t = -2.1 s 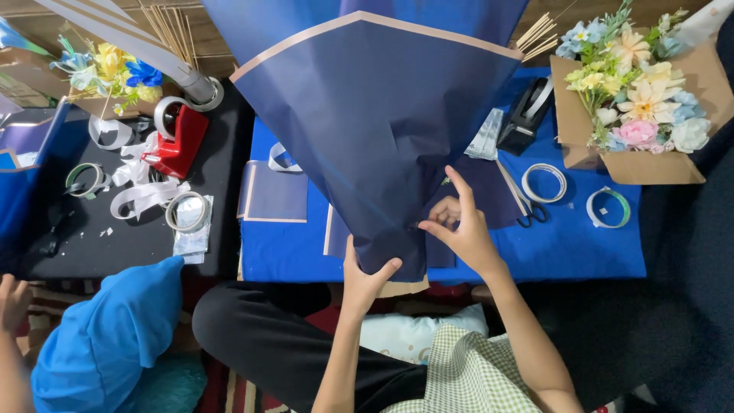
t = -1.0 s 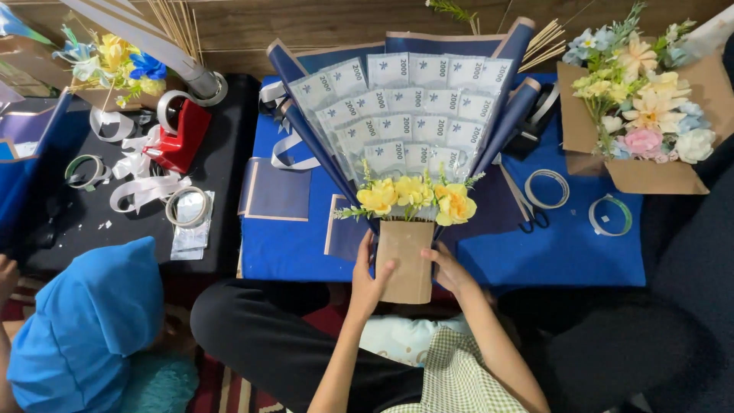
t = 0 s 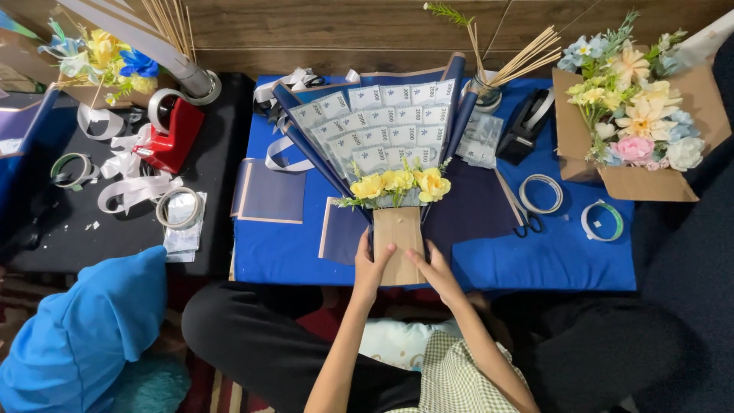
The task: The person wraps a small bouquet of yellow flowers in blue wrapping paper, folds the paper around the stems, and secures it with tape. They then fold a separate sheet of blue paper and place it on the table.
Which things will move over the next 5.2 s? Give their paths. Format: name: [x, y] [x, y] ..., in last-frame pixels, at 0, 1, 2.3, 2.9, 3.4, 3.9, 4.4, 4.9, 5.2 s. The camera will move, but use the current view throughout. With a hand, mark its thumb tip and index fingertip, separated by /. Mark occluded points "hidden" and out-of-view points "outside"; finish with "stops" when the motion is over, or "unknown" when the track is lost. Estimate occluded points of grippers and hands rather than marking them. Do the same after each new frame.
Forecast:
money bouquet with yellow flowers: [388, 161] [430, 65] [424, 41] stops
navy wrapping sheet with gold trim: [468, 206] [468, 206] [468, 206] [468, 206] [412, 223] [394, 227] [380, 214] [387, 208] [372, 213]
left hand: [396, 240]/[370, 225] [345, 224]/[324, 206] [350, 224]/[327, 204] [351, 229]/[332, 211] [355, 216]/[345, 218] [354, 256]/[360, 245] [352, 250]/[356, 232] [341, 227]/[332, 211] [354, 236]/[332, 208]
right hand: [401, 246]/[422, 237] [406, 170]/[426, 149] [421, 178]/[420, 164] [401, 223]/[397, 205] [392, 256]/[378, 244] [417, 266]/[390, 259] [416, 251]/[405, 230] [392, 257]/[377, 246] [403, 247]/[399, 229]

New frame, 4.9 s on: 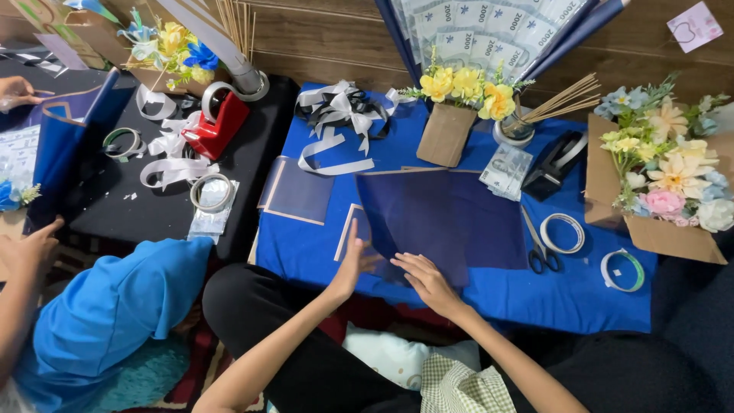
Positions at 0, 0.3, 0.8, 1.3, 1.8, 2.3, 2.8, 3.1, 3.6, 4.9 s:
navy wrapping sheet with gold trim: [411, 224] [396, 228] [400, 233] [398, 231] [395, 228] stops
left hand: [361, 235]/[354, 219] [371, 247]/[354, 217] [411, 253]/[378, 219] [401, 252]/[379, 219] [396, 250]/[378, 219] [398, 251]/[378, 219] [400, 240]/[383, 218] [400, 239]/[377, 212] [394, 235]/[372, 209] [396, 240]/[377, 212]
right hand: [404, 273]/[391, 260] [416, 265]/[415, 248] [420, 260]/[421, 236] [421, 265]/[414, 248] [412, 269]/[405, 251] [413, 269]/[406, 250] [413, 269]/[408, 250] stops

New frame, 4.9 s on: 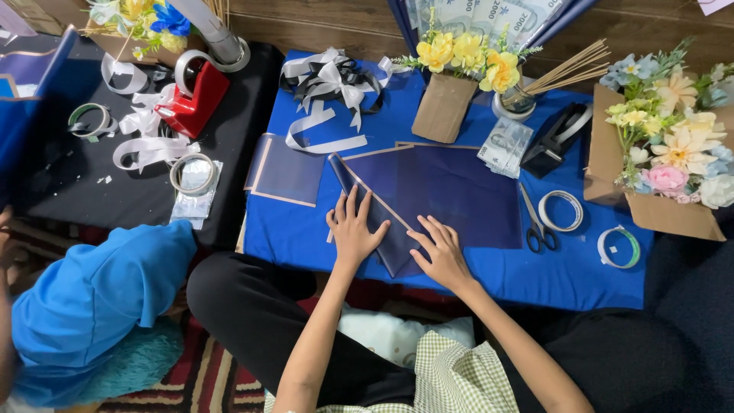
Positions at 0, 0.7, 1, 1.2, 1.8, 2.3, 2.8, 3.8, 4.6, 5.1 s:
navy wrapping sheet with gold trim: [384, 209] [398, 208] [396, 209] [396, 211] [396, 211] [391, 212] [389, 214] [389, 212] [388, 215] [397, 218]
right hand: [412, 250]/[407, 234] [567, 162]/[567, 153] [552, 145]/[554, 144] [554, 141]/[561, 146] [539, 153]/[542, 158] [546, 167]/[545, 168] [438, 201]/[434, 194] [406, 224]/[377, 196] [410, 228]/[397, 183] [448, 217]/[441, 191]

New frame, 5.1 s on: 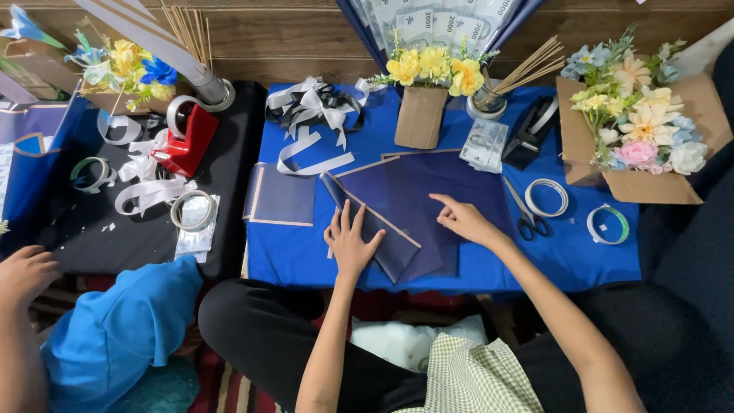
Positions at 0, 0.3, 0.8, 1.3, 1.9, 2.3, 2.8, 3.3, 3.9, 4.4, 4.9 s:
navy wrapping sheet with gold trim: [383, 218] [363, 217] [341, 212] [347, 215] [346, 208] stops
navy wrapping sheet with gold trim: [453, 193] [453, 193] [449, 197] [443, 201] [411, 232] [411, 237] [426, 247] [445, 222] [448, 223] [435, 218] [428, 209]
left hand: [384, 230]/[364, 206] [366, 233]/[353, 207] [342, 224]/[336, 200] [356, 221]/[350, 201] [345, 217]/[345, 197] [358, 214]/[367, 209] [397, 189]/[408, 178] [416, 245]/[410, 229] [425, 263]/[424, 236] [412, 254]/[413, 228] [425, 259]/[415, 223]
right hand: [439, 219]/[429, 195] [472, 238]/[468, 215] [463, 239]/[461, 223] [472, 223]/[467, 221] [452, 244]/[442, 240] [460, 233]/[451, 214] [478, 223]/[478, 215] [500, 227]/[505, 222] [494, 238]/[489, 214] [486, 238]/[470, 213] [473, 249]/[463, 237]

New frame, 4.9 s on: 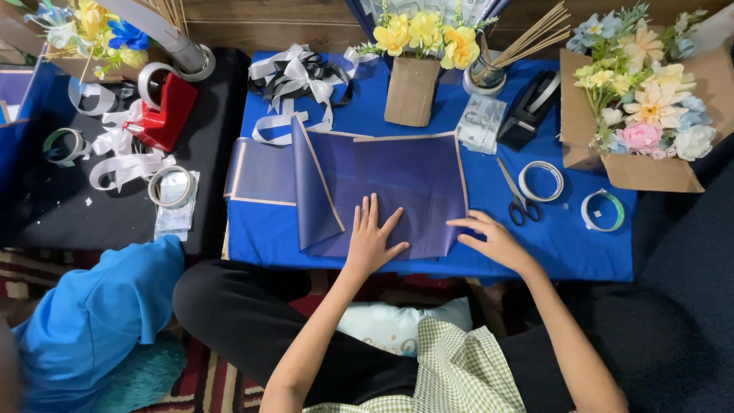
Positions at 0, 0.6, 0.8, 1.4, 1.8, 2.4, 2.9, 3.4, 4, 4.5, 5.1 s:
left hand: [409, 245]/[400, 208] [415, 252]/[411, 214] [414, 243]/[416, 218] [400, 246]/[405, 214] [398, 240]/[399, 209] [397, 237]/[406, 214] [403, 236]/[403, 216] [399, 237]/[402, 215] [397, 241]/[400, 218] stops
right hand: [457, 237]/[448, 224] [439, 234]/[435, 232] [427, 241]/[421, 230] [419, 251]/[425, 238] [418, 252]/[416, 231] [414, 250]/[409, 228] [411, 255]/[407, 232] [422, 220]/[420, 199] [428, 186]/[430, 169] stops

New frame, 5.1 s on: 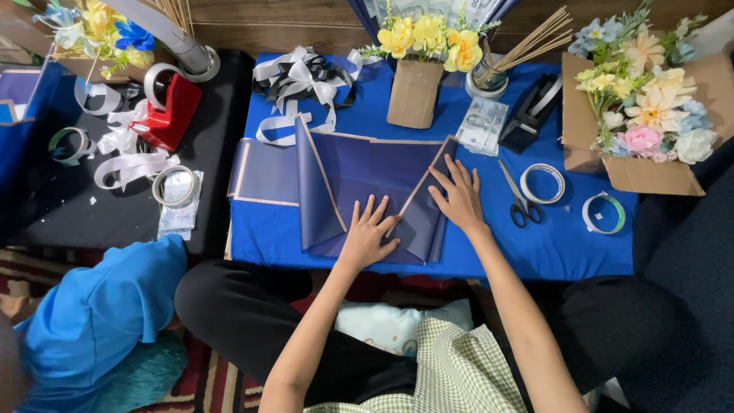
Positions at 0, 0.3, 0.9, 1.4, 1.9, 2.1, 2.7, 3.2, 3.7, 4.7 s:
right hand: [430, 185]/[429, 168] [429, 187]/[429, 169] [442, 179]/[443, 157] [528, 149]/[539, 136] [531, 113]/[530, 118] [525, 114]/[528, 116] [520, 119]/[527, 122] [517, 126]/[521, 129] [526, 133]/[525, 137] [407, 201]/[399, 167]

